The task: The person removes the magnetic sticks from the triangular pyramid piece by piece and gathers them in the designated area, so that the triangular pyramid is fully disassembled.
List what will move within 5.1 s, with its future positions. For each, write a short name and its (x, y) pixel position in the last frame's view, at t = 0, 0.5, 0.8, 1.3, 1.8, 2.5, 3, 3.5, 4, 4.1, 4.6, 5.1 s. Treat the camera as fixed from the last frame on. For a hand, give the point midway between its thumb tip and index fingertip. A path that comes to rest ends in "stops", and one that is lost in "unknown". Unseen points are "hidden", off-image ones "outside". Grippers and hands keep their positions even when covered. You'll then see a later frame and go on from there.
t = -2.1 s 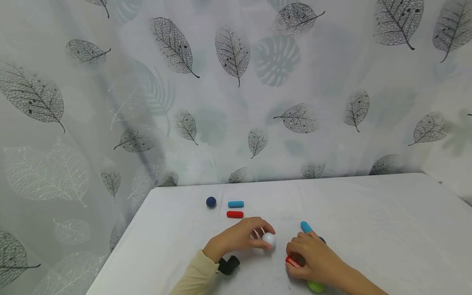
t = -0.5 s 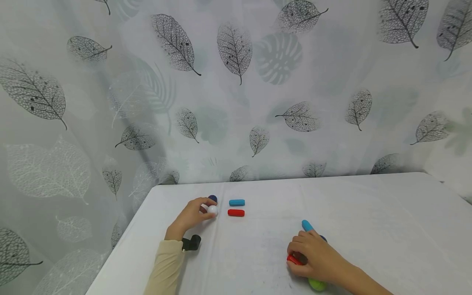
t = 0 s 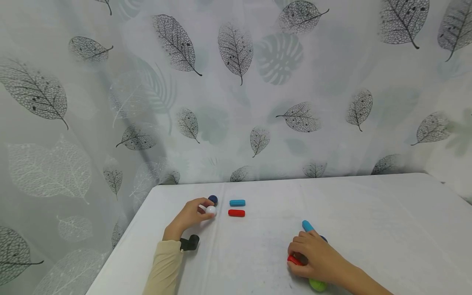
light blue magnetic stick: (308, 226) (301, 229) (292, 229) (295, 231) (284, 240) (277, 245) (275, 250) (275, 250) (271, 249) (270, 247) (253, 233) (238, 225)
dark blue ball: (324, 239) (317, 238) (314, 239) (309, 241) (301, 244) (294, 244) (291, 247) stops
yellow-green magnetic stick: hidden hidden (298, 254) (294, 253) (296, 262) (294, 265) (293, 270) (294, 272) stops
red magnetic stick: (295, 261) (294, 266) (295, 275) (296, 276) (313, 284) (313, 285) (314, 287) stops
red magnetic stick: hidden hidden hidden (313, 264) (320, 265) (310, 256) (303, 250) (302, 254) stops
lime green ball: (319, 285) (318, 286) (318, 284) (318, 284) (332, 280) (331, 278) (330, 280) (331, 281) (331, 281) hidden hidden hidden
left hand: (215, 211) (215, 206) (217, 204) (227, 204) (246, 215) (272, 238) (281, 252) (282, 252) (278, 250) (276, 250) (259, 236) (245, 227)
right hand: (292, 263) (289, 268) (289, 257) (305, 243) (297, 246) (289, 245) (287, 247) (287, 250) stops

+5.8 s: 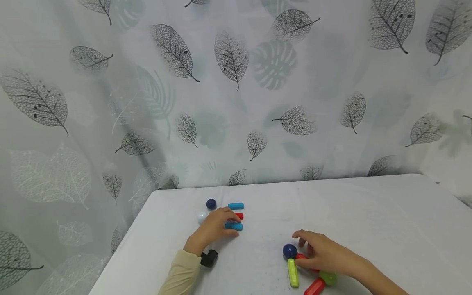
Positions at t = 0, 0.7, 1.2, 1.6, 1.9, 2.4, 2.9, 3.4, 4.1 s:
dark blue ball: (290, 252) (282, 257) (274, 258) (273, 259) (273, 258) (270, 255) (272, 255) (268, 255) (251, 237)
yellow-green magnetic stick: (294, 273) (295, 276) (289, 276) (288, 277) (286, 277) (286, 265) (289, 263) stops
red magnetic stick: (304, 260) (300, 257) (291, 257) stops
left hand: (240, 228) (256, 231) (273, 248) (282, 263) (280, 262) (280, 260) (282, 259) (277, 258) (259, 241)
right hand: (295, 254) (293, 263) (284, 262) (282, 260) (282, 261) (281, 264) stops

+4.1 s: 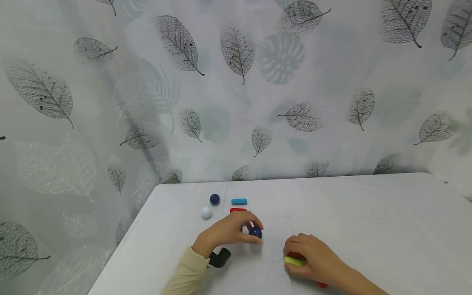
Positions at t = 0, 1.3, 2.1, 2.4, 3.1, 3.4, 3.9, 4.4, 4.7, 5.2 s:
dark blue ball: (255, 234) (211, 221) (205, 224) stops
yellow-green magnetic stick: (294, 261) (294, 262) (294, 262) (293, 260) (294, 264) (292, 264) (284, 263) (278, 263) (276, 263) (262, 250)
left hand: (263, 237) (218, 224) (213, 225) (217, 223) (234, 228) (242, 233) (265, 250) (278, 266) (275, 264) (261, 252)
right hand: (287, 263) (287, 264) (287, 264) (287, 263) (299, 257) (300, 262) (289, 265) (284, 266) (285, 266) (295, 259)

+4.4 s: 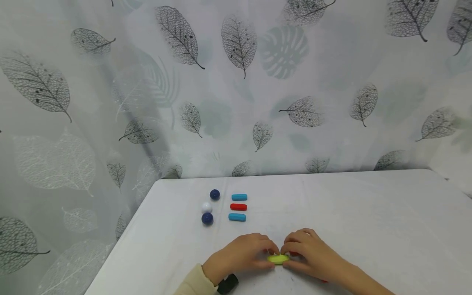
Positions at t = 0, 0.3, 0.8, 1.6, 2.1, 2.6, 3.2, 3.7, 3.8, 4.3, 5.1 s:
yellow-green magnetic stick: (278, 259) (276, 259) (262, 246) (238, 229) (235, 226) (236, 226) (238, 230) stops
red magnetic stick: (324, 280) (324, 280) (324, 275) (324, 273) (324, 272) (323, 270) (318, 261) (305, 252) (301, 252) (296, 255) (279, 247)
red magnetic stick: (294, 254) (294, 254) (300, 250) (301, 249) (300, 250) (301, 249) (295, 265) (294, 270) (292, 271) (287, 273) (294, 267)
lime green ball: hidden hidden (313, 251) (317, 247) (316, 246) (319, 245) (301, 246) (287, 253) (284, 255) (279, 258) (275, 266)
left hand: (278, 261) (275, 260) (261, 248) (238, 231) (235, 228) (238, 226) (250, 232) (262, 242) (268, 245) (282, 260) (285, 268)
right hand: (284, 261) (285, 261) (295, 255) (302, 254) (306, 255) (312, 252) (303, 250) (296, 257) (292, 258) (286, 259) (285, 264)

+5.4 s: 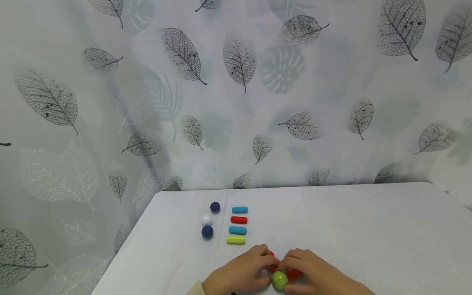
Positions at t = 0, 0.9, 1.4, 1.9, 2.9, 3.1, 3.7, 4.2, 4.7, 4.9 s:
red magnetic stick: (271, 261) (267, 276) (254, 264) (238, 257) (234, 252) stops
red magnetic stick: (294, 275) (292, 275) (294, 275) (294, 275) (299, 277) (302, 279) (298, 277) (292, 278) stops
lime green ball: (280, 280) (284, 282) (285, 282) (284, 281) (287, 284) (290, 288) (282, 283) (273, 281) stops
left hand: (278, 275) (278, 280) (264, 271) (242, 260) (238, 254) (242, 250) (259, 257) (277, 272) (281, 282) (280, 282)
right hand: (282, 283) (280, 283) (282, 282) (284, 284) (285, 288) (293, 287) (289, 284) (282, 283) stops

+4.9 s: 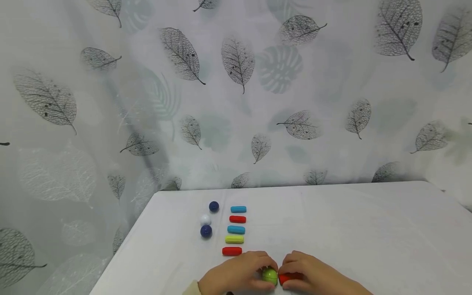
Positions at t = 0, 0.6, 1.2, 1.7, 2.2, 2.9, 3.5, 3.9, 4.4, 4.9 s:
red magnetic stick: (289, 278) (290, 277) (290, 278) (290, 277) (290, 277) (285, 279) (275, 280) (259, 276) (237, 273) (230, 267)
lime green ball: (270, 277) (256, 262) (221, 245) (204, 247) (203, 247) (204, 250) (202, 257) (200, 247) stops
left hand: (278, 280) (263, 266) (228, 248) (211, 249) (210, 250) (212, 246) (210, 259) (207, 248) stops
right hand: (281, 283) (283, 284) (283, 283) (282, 283) (283, 284) (279, 285) (270, 282) (256, 279) (241, 276) (235, 272)

